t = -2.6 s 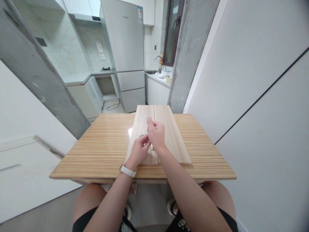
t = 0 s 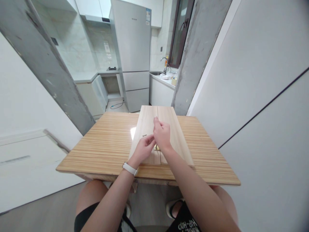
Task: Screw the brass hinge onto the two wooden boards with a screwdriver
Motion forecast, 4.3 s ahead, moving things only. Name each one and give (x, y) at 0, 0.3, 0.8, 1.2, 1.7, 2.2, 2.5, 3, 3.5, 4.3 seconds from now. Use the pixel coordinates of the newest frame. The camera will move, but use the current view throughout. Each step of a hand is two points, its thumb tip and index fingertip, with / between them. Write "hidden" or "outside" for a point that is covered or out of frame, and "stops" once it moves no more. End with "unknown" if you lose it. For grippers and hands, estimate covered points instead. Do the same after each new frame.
right hand: (155, 117)/(158, 132) (153, 119)/(155, 132) (149, 121)/(159, 132) (154, 119)/(155, 133) (147, 123)/(158, 133) (152, 118)/(155, 132) (147, 126)/(160, 135) (157, 119)/(157, 133) (147, 128)/(159, 136) (147, 124)/(153, 135)

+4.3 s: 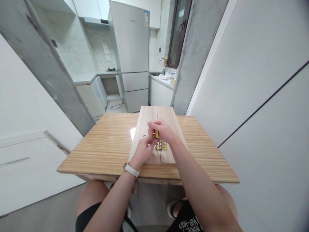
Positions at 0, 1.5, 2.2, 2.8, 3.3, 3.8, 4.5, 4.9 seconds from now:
right hand: (147, 124)/(152, 135) (158, 117)/(159, 131) (147, 120)/(158, 132) (146, 122)/(151, 132) (149, 117)/(157, 130) (147, 123)/(151, 134) (162, 117)/(161, 131) (146, 129)/(158, 137)

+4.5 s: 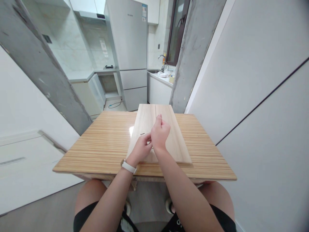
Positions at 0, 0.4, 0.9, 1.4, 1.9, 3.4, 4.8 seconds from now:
right hand: (160, 115)/(158, 130) (143, 128)/(155, 136) (156, 114)/(156, 128) (146, 125)/(156, 135) (159, 115)/(157, 130) (145, 125)/(153, 135) (146, 117)/(155, 129)

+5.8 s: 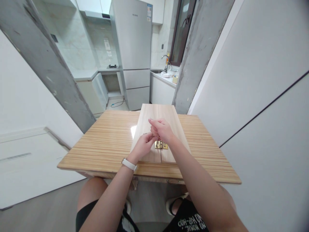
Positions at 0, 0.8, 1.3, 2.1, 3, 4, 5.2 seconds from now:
yellow and black screwdriver: hidden (162, 135) (166, 135) (171, 134) (203, 166) (179, 134) (170, 132)
small dark screw: (145, 134) (145, 134) (145, 134) (145, 134) hidden (168, 143) (169, 146)
left hand: (159, 137)/(160, 139) (160, 138)/(162, 139) (161, 138)/(164, 139) (144, 135)/(145, 133) (165, 144)/(168, 145) (166, 146)/(170, 140) (162, 137)/(164, 137)
right hand: (148, 118)/(157, 131) (150, 126)/(161, 135) (161, 116)/(161, 130) (170, 119)/(172, 134) (202, 150)/(203, 167) (189, 116)/(182, 132) (169, 122)/(168, 125)

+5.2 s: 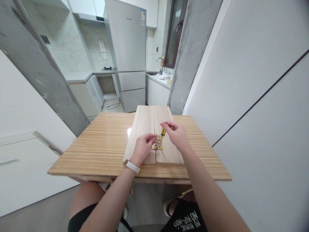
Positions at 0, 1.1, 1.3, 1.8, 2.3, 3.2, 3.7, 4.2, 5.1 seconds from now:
left hand: (156, 138)/(158, 138) (160, 137)/(164, 131) (163, 139)/(165, 132) (162, 137)/(166, 134) (166, 140)/(166, 134) (162, 139)/(167, 135) stops
right hand: (162, 123)/(161, 126) (161, 129)/(161, 128) (161, 128)/(166, 130) (162, 130)/(158, 125) (161, 129)/(166, 131) (163, 131)/(160, 128) (161, 128)/(167, 133) (166, 131)/(159, 127) (163, 128)/(167, 129)

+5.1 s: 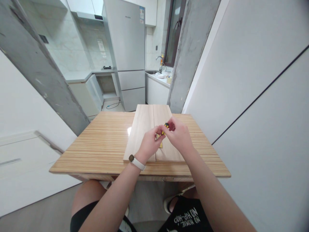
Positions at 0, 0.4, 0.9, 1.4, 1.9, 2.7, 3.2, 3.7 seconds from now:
right hand: (163, 126)/(167, 127) (164, 129)/(159, 124) (158, 128)/(163, 129) (165, 128)/(157, 125) (161, 128)/(164, 128) (164, 129)/(160, 126) (162, 126)/(169, 130) (164, 130)/(158, 126)

